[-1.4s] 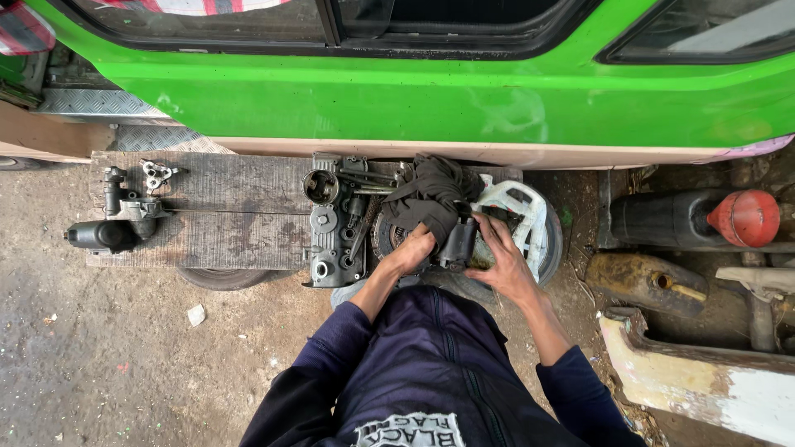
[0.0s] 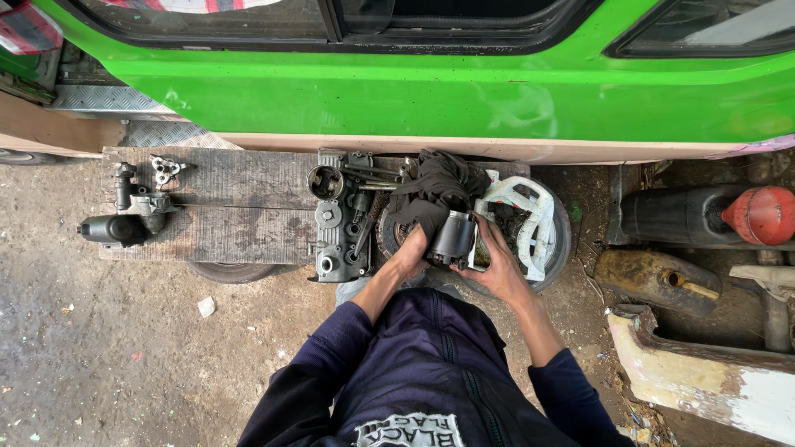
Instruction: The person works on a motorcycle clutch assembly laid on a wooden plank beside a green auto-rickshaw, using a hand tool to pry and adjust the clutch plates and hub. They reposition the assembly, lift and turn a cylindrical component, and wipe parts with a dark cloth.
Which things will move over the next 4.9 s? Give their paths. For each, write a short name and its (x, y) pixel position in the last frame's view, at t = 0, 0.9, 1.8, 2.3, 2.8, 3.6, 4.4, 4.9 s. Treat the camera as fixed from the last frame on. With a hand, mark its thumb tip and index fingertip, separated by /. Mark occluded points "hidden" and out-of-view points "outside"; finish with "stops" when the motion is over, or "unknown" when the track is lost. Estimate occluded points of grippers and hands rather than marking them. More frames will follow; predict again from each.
dark metal cylindrical motor: (453, 237) (445, 230) (442, 232) (444, 231) (449, 232) (436, 231) (445, 239) (444, 242)
left hand: (437, 217)/(455, 223) (423, 212)/(439, 210) (427, 210)/(446, 214) (424, 207)/(447, 214) (433, 213)/(453, 218) (422, 210)/(444, 215) (432, 220)/(449, 230) (432, 221)/(451, 234)
right hand: (452, 279)/(476, 212) (444, 268)/(460, 203) (442, 269)/(460, 208) (445, 273)/(464, 204) (446, 270)/(465, 202) (442, 267)/(452, 203) (446, 271)/(458, 213) (450, 272)/(461, 218)

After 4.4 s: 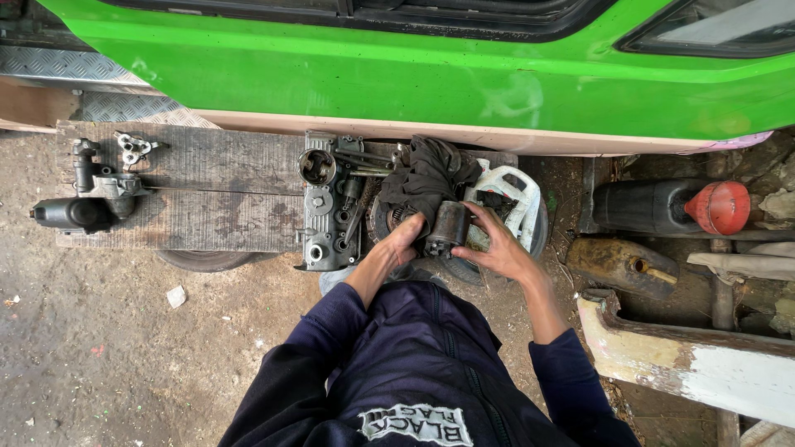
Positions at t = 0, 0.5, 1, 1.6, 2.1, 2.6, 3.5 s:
dark metal cylindrical motor: (448, 227) (446, 230) (435, 228) (506, 214) (512, 244) (512, 230) (415, 235)
dark cloth: (424, 178) (423, 178) (426, 177) (443, 176) (460, 167) (458, 151) (458, 151)
left hand: (433, 207)/(449, 218) (432, 208)/(449, 222) (419, 206)/(430, 204) (471, 226)/(472, 211) (484, 184)/(484, 167) (469, 185)/(446, 171) (430, 258)/(394, 213)
right hand: (453, 259)/(464, 201) (456, 260)/(466, 206) (448, 258)/(458, 206) (530, 229)/(490, 216) (547, 245)/(502, 236) (548, 239)/(503, 232) (430, 225)/(413, 235)

